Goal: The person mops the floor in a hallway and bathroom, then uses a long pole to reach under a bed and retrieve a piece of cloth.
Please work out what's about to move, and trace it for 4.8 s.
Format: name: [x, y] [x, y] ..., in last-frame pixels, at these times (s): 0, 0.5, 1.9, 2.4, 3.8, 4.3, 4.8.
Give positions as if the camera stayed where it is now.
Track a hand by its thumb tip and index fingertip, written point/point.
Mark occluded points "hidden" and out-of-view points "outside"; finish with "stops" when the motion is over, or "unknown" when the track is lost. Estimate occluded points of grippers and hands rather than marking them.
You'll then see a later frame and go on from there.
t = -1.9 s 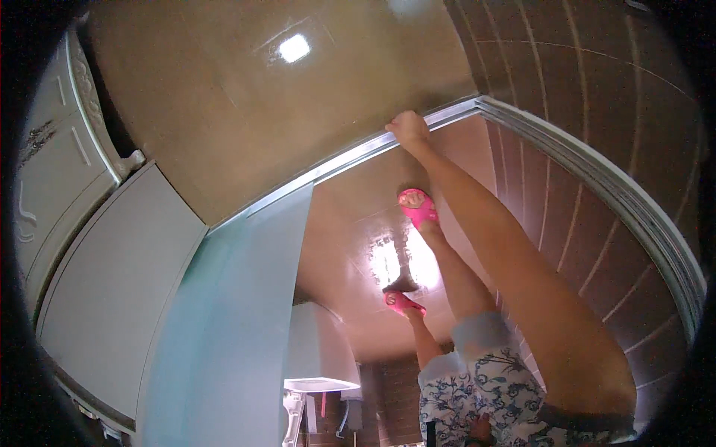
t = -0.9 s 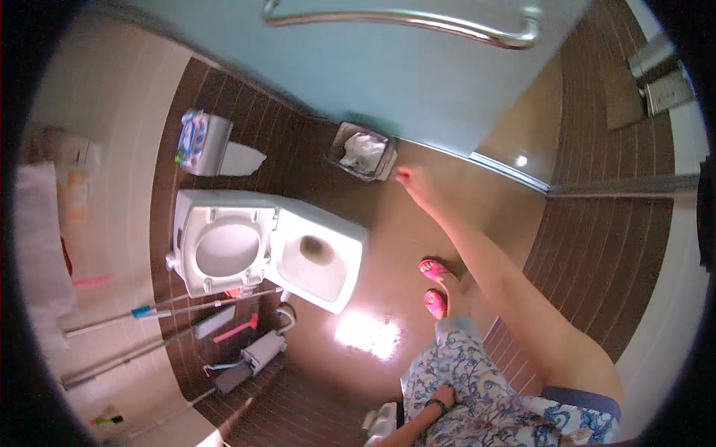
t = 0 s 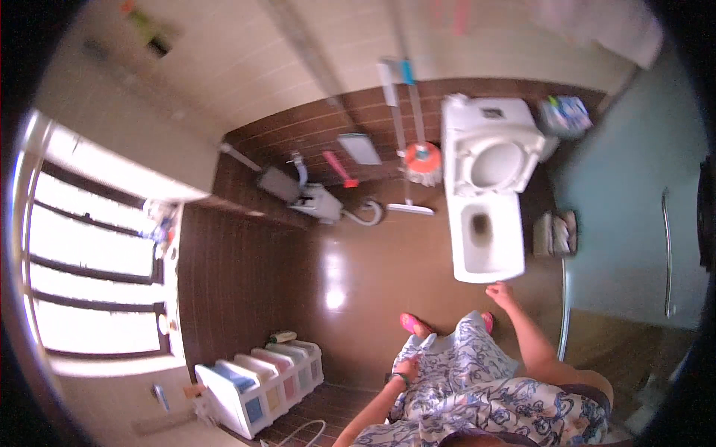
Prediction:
flat mop with teal head and grey grip: [227, 149] [227, 149] [344, 224] [412, 368] hidden hidden hidden
left hand: [416, 363]/[419, 358] [327, 354]/[326, 349] [294, 233]/[308, 250] [410, 336]/[403, 346] unknown
right hand: [490, 291]/[488, 287] [262, 170]/[267, 152] [280, 210]/[281, 219] [320, 370]/[350, 402] unknown

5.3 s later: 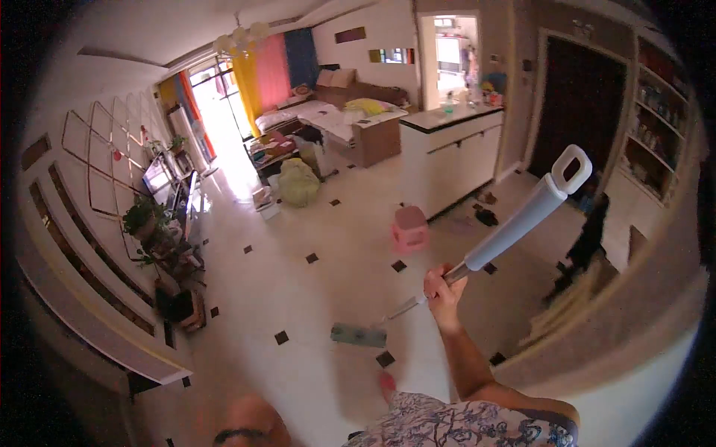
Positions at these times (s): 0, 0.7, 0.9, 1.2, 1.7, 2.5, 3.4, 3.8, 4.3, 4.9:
flat mop with teal head and grey grip: [425, 296] [336, 93] [340, 82] [352, 73] [375, 66] [427, 64] [468, 62] [475, 64] [489, 74] [497, 80]
right hand: [435, 276]/[442, 278] [380, 131]/[381, 134] [382, 120]/[383, 123] [380, 104]/[381, 104] [400, 89]/[400, 91] [446, 78]/[445, 79] [479, 76]/[479, 77] [480, 76]/[481, 77] [511, 99]/[514, 99] [508, 100]/[509, 100]

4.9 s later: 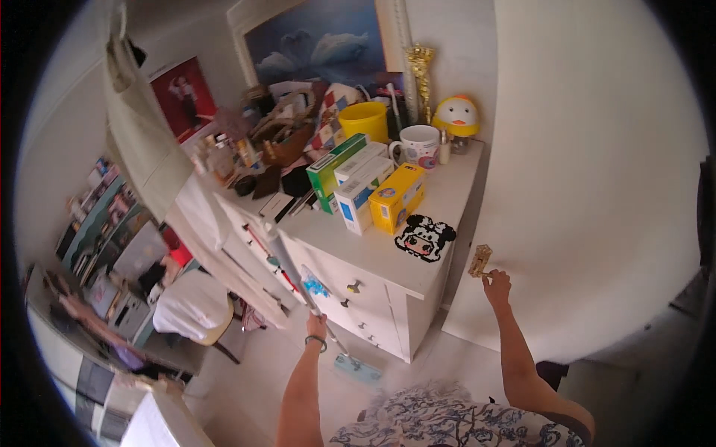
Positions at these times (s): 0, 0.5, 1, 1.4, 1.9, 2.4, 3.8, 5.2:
flat mop with teal head and grey grip: [313, 310] [331, 311] [331, 401] stops
white door with brass handle: [582, 223] [569, 298] [608, 413] [614, 419] [564, 336] [564, 336] hidden hidden
green pole with yellow grip: hidden hidden [595, 304] [595, 304] [574, 305] [573, 313] [267, 442] [282, 438]
left hand: [325, 317]/[319, 313] [332, 317]/[323, 308] [328, 352]/[321, 334] [339, 376]/[338, 368] [371, 396]/[364, 393] [404, 428]/[397, 426] outside [304, 445]/[303, 445]
right hand: [486, 280]/[492, 275] [491, 365]/[503, 356] [485, 446]/[483, 440] outside [584, 305]/[586, 297] [608, 294]/[608, 288] [321, 414]/[323, 409] [331, 437]/[329, 436]

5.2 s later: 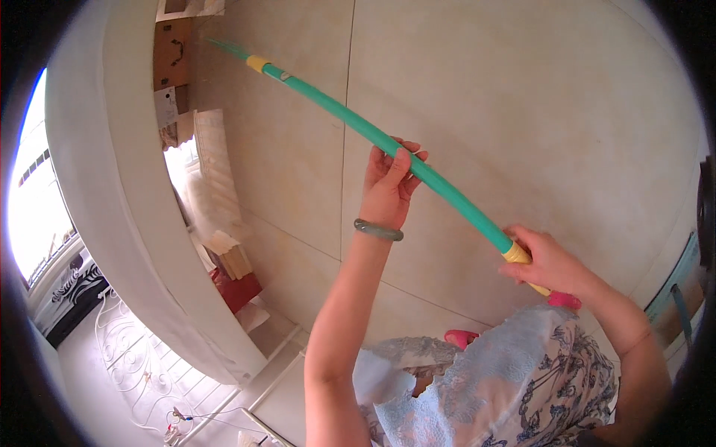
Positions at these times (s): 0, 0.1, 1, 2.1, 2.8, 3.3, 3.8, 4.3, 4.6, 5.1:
green pole with yellow grip: [358, 123] [353, 124] [300, 141] [290, 144] [283, 145] [273, 137] [321, 185] [238, 175] [222, 199] [179, 176]
white TIANT shoebox: [166, 107] [166, 107] [166, 107] [166, 107] [166, 107] [171, 113] [187, 131] [178, 131] stops
left hand: [403, 152]/[403, 142] [394, 152]/[394, 143] [301, 149]/[308, 134] [288, 147]/[295, 134] [281, 147]/[288, 132] [266, 132]/[274, 120] [323, 190]/[327, 178] [240, 196]/[245, 185] [265, 243]/[268, 231] [301, 268]/[302, 251]
right hand: [504, 270]/[504, 239] [502, 267]/[506, 244] [427, 232]/[429, 215] [410, 220]/[414, 208] [402, 220]/[405, 207] [387, 195]/[390, 185] [457, 240]/[458, 227] [283, 212]/[291, 212] [254, 236]/[262, 238] [179, 199]/[185, 200]

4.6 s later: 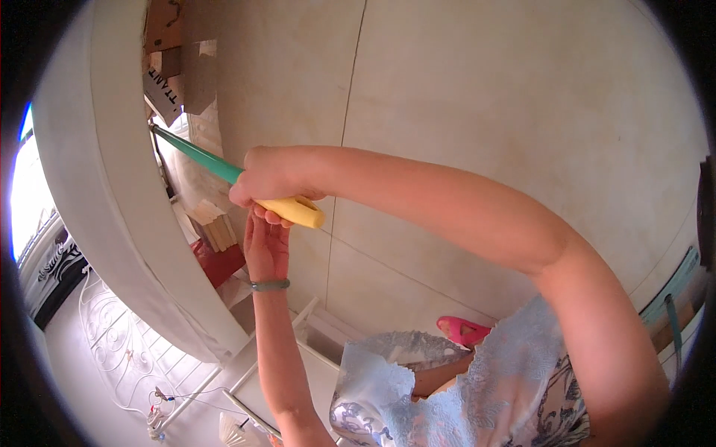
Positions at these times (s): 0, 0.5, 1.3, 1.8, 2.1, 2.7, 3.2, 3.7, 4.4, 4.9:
green pole with yellow grip: [207, 160] [159, 136] [265, 143] [312, 149] [255, 122] [201, 52] [236, 43] [181, 54] [304, 52] [344, 141]
white TIANT shoebox: [163, 94] [163, 94] [142, 37] hidden hidden hidden hidden hidden outside outside
brown ZHR shoebox: [170, 61] [170, 61] [170, 61] [170, 61] [170, 61] [170, 61] [163, 52] [164, 51] [160, 57] [196, 62]
left hand: [254, 215]/[258, 201] [294, 245]/[297, 226] [311, 218]/[315, 197] [295, 230]/[292, 214] [135, 245]/[97, 248] [119, 238]/[86, 232] [112, 246]/[84, 239] [117, 255]/[87, 235] [110, 251]/[85, 244] [285, 238]/[260, 215]
right hand: [244, 207]/[252, 209] [160, 162]/[165, 163] [396, 233]/[407, 226] [476, 245]/[478, 233] [371, 178]/[373, 167] [261, 88]/[243, 61] [333, 56]/[293, 45] [218, 75]/[209, 68] [556, 136]/[529, 88] [562, 264]/[559, 237]

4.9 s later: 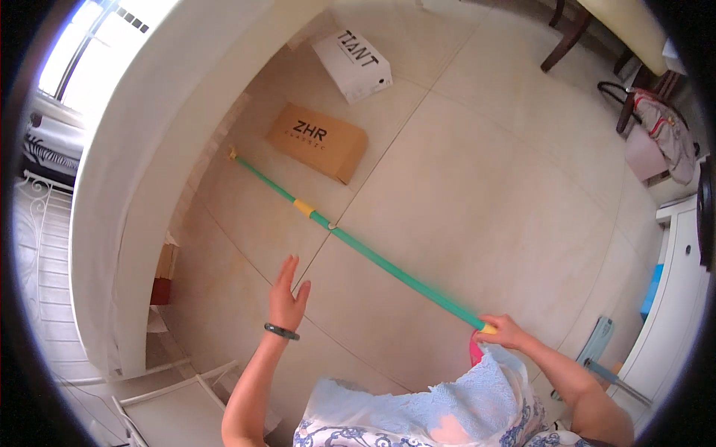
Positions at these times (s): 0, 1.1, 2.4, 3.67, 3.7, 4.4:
green pole with yellow grip: [352, 242] [438, 193] [314, 188] [285, 167] [278, 161] [277, 166]
left hand: [305, 283]/[295, 259] [312, 306]/[311, 288] [139, 214]/[120, 193] [144, 224]/[136, 201] stops
right hand: [480, 337]/[477, 323] [462, 315]/[458, 306] [322, 272]/[325, 259] [304, 213]/[301, 205] [295, 202]/[292, 196] [298, 206]/[298, 191]

